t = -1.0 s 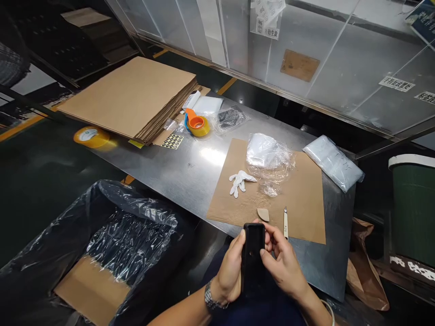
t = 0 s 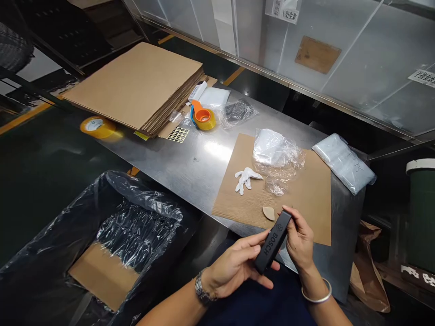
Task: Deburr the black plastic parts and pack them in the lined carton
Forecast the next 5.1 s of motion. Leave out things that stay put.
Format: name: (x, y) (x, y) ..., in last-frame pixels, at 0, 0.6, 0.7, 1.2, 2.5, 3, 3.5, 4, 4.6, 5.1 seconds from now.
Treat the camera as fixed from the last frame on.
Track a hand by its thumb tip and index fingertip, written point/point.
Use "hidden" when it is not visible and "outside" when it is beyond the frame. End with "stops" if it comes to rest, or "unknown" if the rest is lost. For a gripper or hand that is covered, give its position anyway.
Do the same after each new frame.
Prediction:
black plastic part: (273, 242) (280, 248) (280, 249) (280, 252) (253, 224) (250, 200) (250, 197) (251, 201) stops
small clear plastic bag: hidden hidden hidden hidden hidden (284, 158) (283, 162) (276, 163) (276, 180) (274, 194)
left hand: (265, 247)/(277, 232) (268, 271)/(281, 240) (268, 272)/(281, 240) (269, 270)/(281, 243) (251, 221)/(257, 215) (247, 205)/(246, 198) (242, 202)/(241, 193) (268, 168)/(271, 166) (267, 173)/(266, 174) (257, 192)/(254, 189)
right hand: (287, 219)/(281, 210) (288, 225)/(290, 216) (288, 226)/(291, 217) (288, 230)/(293, 220) (260, 205)/(258, 211) (274, 165)/(274, 164) (279, 156)/(281, 155) (284, 155)/(281, 158) (287, 184)/(285, 187) (288, 204)/(285, 203)

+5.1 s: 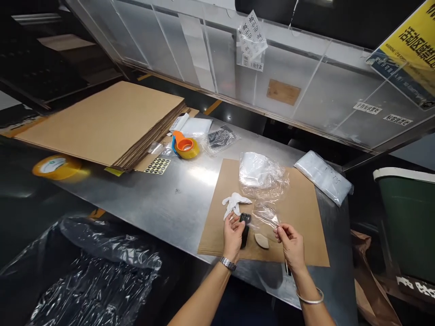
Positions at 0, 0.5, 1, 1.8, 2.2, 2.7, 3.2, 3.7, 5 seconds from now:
black plastic part: (244, 230) (244, 230) (244, 230) (244, 230) (244, 230) (240, 232) (237, 253) (237, 261) outside
small clear plastic bag: (264, 220) (254, 260) (248, 263) (236, 258) (228, 250) (213, 243) (220, 238) (224, 238) outside
left hand: (246, 220)/(242, 217) (252, 249)/(254, 244) (236, 252)/(239, 249) (224, 276)/(229, 262) (219, 268)/(222, 264) (204, 248)/(207, 242) (217, 245)/(221, 240) (223, 252)/(227, 249) outside/(136, 315)
right hand: (279, 229)/(275, 228) (260, 274)/(254, 262) (258, 254)/(261, 262) (227, 280)/(226, 285) (223, 272)/(222, 276) (245, 239)/(247, 241) (245, 263)/(244, 266) (248, 265)/(246, 270) outside

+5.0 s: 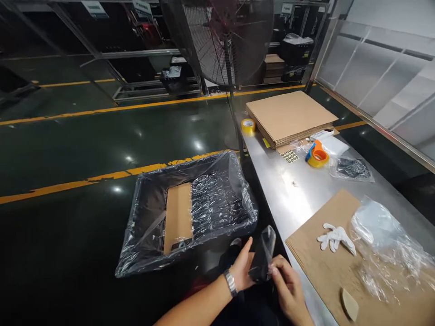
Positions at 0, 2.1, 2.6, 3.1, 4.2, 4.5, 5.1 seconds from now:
beige wedge-shaped pad: (349, 304) (349, 304) (353, 310) (357, 316) outside outside outside

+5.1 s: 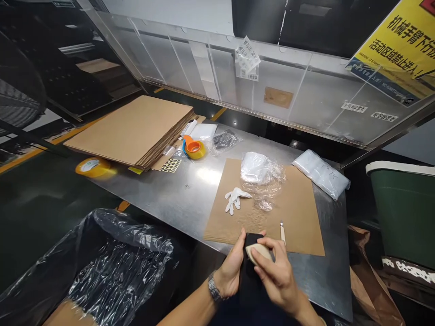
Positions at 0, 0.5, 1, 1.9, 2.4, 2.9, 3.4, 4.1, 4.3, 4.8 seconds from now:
black plastic part: (251, 264) (244, 280) (244, 269) (248, 268) (246, 283) (247, 289) (241, 261) (231, 244) (229, 244) (228, 247)
beige wedge-shaped pad: (259, 254) (262, 249) (255, 256) (271, 238) (265, 227) stops
cream utility knife: (283, 234) (283, 234) (283, 234) (283, 234) (283, 234) (283, 234) (286, 233) (262, 279) (261, 281) (260, 284)
left hand: (246, 230)/(268, 238) (249, 242)/(269, 260) (249, 237)/(256, 231) (250, 246)/(249, 229) (253, 272)/(256, 262) (252, 263)/(260, 267) (237, 235)/(256, 247) (219, 224)/(232, 215) (216, 225)/(229, 214) (215, 228)/(226, 216)
right hand: (267, 266)/(256, 251) (265, 259)/(255, 244) (255, 274)/(243, 256) (269, 241)/(269, 229) (259, 271)/(253, 260) (263, 267)/(266, 267) (282, 232)/(284, 233) (261, 284)/(260, 260) (260, 286)/(259, 263) (259, 289)/(258, 265)

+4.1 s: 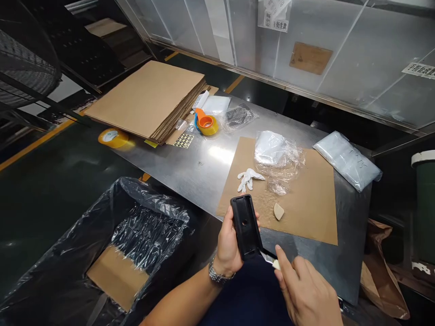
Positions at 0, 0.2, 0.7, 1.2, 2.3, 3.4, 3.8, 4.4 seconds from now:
cream utility knife: (276, 264) (273, 264) (271, 266) (271, 268) (271, 268) (270, 272) (264, 274) (258, 271)
left hand: (234, 207)/(248, 198) (231, 207)/(245, 197) (230, 210)/(241, 199) (231, 213)/(240, 201) (238, 211)/(248, 203) (233, 213)/(242, 203) (227, 212)/(238, 198) (221, 217)/(231, 199)
right hand: (278, 274)/(277, 248) (276, 275)/(275, 250) (275, 277)/(274, 253) (275, 278)/(275, 257) (278, 274)/(284, 283) (271, 264)/(272, 287) (267, 276)/(271, 299) (264, 273)/(267, 293)

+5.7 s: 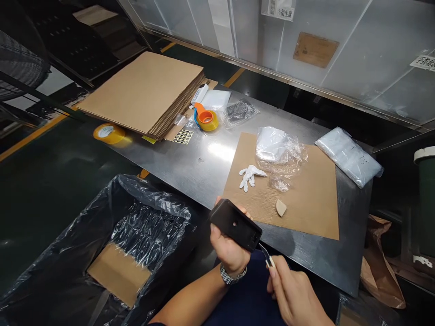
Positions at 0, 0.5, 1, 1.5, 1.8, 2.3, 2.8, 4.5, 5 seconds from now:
black plastic part: (236, 225) (231, 227) (231, 228) (234, 222) (246, 223) (264, 245) (266, 261) (271, 257) (260, 242)
cream utility knife: (270, 262) (261, 265) (260, 264) (269, 255) (286, 228) (304, 214) (309, 223) stops
left hand: (213, 222)/(218, 197) (208, 228)/(210, 202) (204, 236)/(208, 206) (213, 214)/(220, 196) (234, 206)/(251, 207) (261, 218)/(280, 234) (274, 229)/(280, 235) (268, 235)/(273, 231) (255, 217)/(276, 232)
right hand: (270, 270)/(267, 282) (270, 273)/(265, 254) (276, 275)/(264, 254) (284, 269)/(271, 246) (287, 235)/(284, 229) (302, 216)/(302, 217) (258, 281)/(258, 250) (281, 232)/(283, 247) (267, 258)/(268, 229)

